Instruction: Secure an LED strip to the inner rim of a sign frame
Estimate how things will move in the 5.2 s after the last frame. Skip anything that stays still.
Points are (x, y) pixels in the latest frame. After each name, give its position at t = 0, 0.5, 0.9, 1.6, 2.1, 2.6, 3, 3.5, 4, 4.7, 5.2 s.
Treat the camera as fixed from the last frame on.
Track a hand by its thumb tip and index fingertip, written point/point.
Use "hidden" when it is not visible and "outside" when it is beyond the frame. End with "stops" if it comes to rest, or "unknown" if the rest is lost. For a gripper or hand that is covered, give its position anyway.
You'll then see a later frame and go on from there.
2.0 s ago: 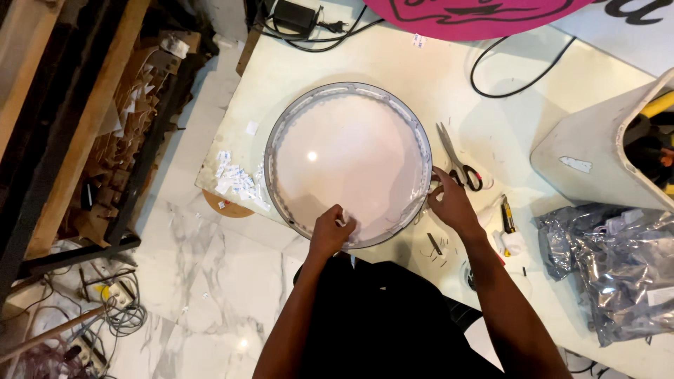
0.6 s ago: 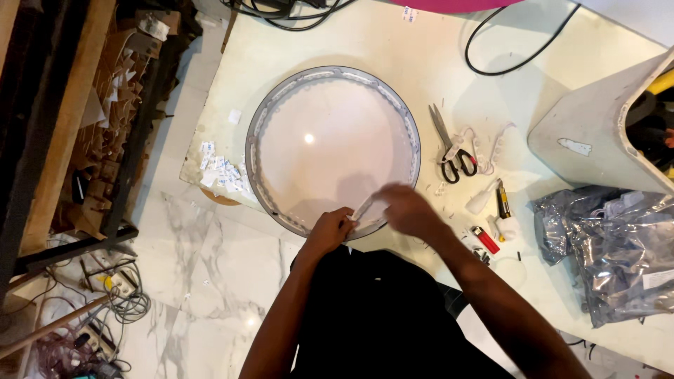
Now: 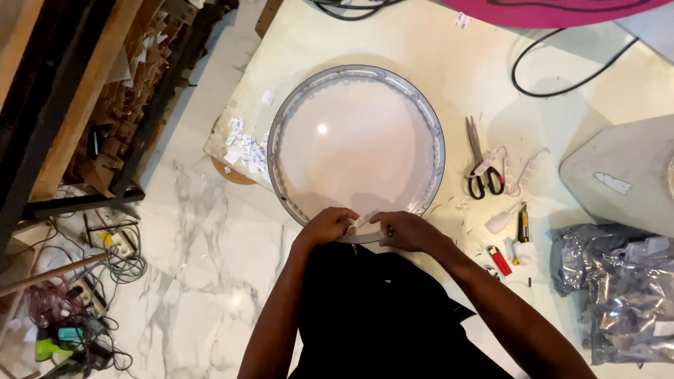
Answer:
left hand: (348, 220)/(360, 220) (356, 227)/(364, 221) (358, 224)/(361, 224) (365, 222)/(360, 211) (363, 221)/(366, 219) (253, 195)/(253, 195) (310, 211)/(315, 198) (352, 233)/(352, 234) (344, 231)/(354, 229) (351, 239)/(354, 232) (349, 227)/(350, 229)
right hand: (381, 245)/(383, 233) (397, 222)/(395, 221) (393, 220)/(386, 215) (364, 210)/(364, 224) (366, 216)/(365, 222) (382, 227)/(376, 220) (373, 225)/(366, 217) (368, 201)/(368, 204) (378, 210)/(375, 208) (377, 212)/(372, 208) (374, 227)/(369, 217)

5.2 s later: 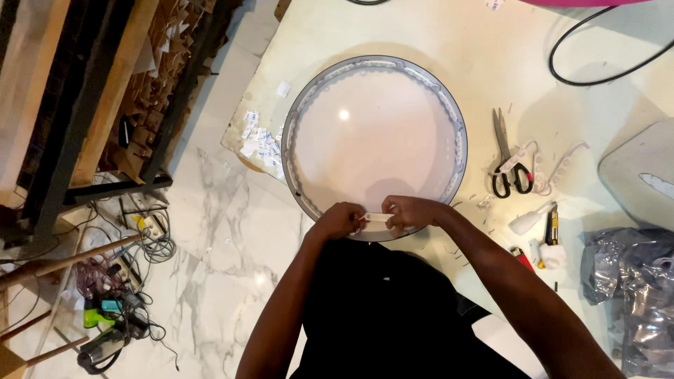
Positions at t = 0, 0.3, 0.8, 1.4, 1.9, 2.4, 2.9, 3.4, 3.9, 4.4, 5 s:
white LED strip end module: (378, 218) (376, 221) (373, 224) (380, 229) (371, 231) (371, 229) (372, 229) (369, 228) (371, 224) (371, 220) (378, 221)
left hand: (361, 223)/(363, 226) (361, 233)/(363, 227) (362, 227)/(363, 226) (368, 231)/(369, 227) (360, 224)/(367, 224) (361, 226)/(367, 225) (360, 224)/(366, 220) (351, 242)/(361, 209) (363, 230)/(371, 217) (362, 231)/(372, 200) (363, 234)/(370, 225)
right hand: (387, 224)/(383, 214) (389, 219)/(386, 216) (388, 228)/(384, 224) (393, 230)/(386, 227) (382, 229)/(379, 229) (380, 228)/(375, 229) (380, 232)/(377, 229) (381, 230)/(379, 228) stops

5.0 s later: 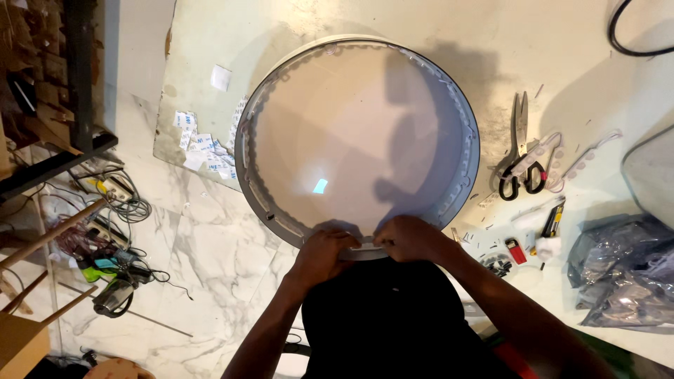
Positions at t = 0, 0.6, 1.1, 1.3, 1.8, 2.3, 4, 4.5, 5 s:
white LED strip end module: (368, 244) (364, 245) (363, 250) (365, 250) (352, 251) (364, 244) (353, 238) (352, 237) (348, 239)
left hand: (352, 263)/(359, 249) (357, 259)/(359, 247) (357, 251)/(358, 247) (358, 253)/(360, 247) (337, 252)/(344, 243) (353, 240)/(358, 237) stops

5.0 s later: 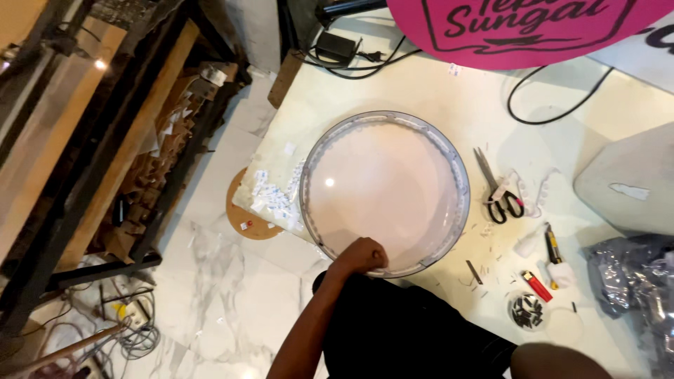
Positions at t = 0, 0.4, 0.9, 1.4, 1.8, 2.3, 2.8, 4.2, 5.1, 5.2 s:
white LED strip end module: (381, 270) (394, 274) (392, 271) (394, 273) (395, 272) (397, 273) (397, 272) (391, 272) stops
left hand: (385, 263)/(388, 263) (392, 267)/(388, 266) (382, 268)/(391, 268) (390, 271)/(391, 269) (392, 274)/(393, 269) (395, 272)/(396, 270) (393, 272)/(396, 272) (385, 279)/(395, 265) stops
right hand: outside/(467, 329) (410, 257)/(402, 245) (408, 276)/(401, 276) (414, 284)/(401, 274) (416, 286)/(401, 275) (418, 285)/(401, 274) (416, 285)/(399, 275) (414, 288)/(397, 279) stops

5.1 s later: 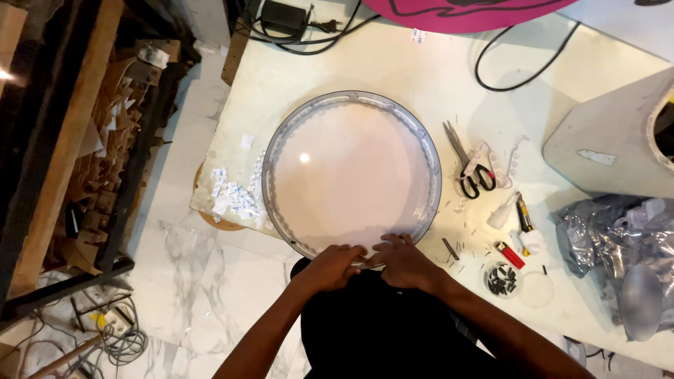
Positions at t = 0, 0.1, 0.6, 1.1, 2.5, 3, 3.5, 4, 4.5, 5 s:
small white glue bottle: (501, 215) (501, 215) (501, 215) (501, 215) (426, 249) (412, 252) (406, 252) (405, 252) (406, 252) (417, 250)
right hand: (387, 273)/(375, 266) (385, 271)/(374, 266) (389, 270)/(376, 256) (532, 201)/(529, 191) (434, 245)/(425, 251) (420, 246)/(417, 253) (409, 250)/(406, 260) (403, 252)/(403, 261) (403, 251)/(403, 261) (416, 247)/(412, 257)

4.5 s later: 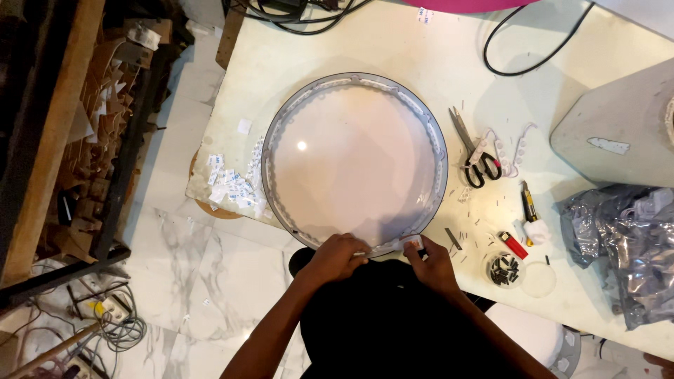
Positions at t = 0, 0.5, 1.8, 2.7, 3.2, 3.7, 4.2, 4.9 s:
small white glue bottle: (409, 243) (420, 242) (439, 227) stops
right hand: (406, 243)/(406, 253) (419, 238)/(415, 249) (445, 225)/(431, 221) stops

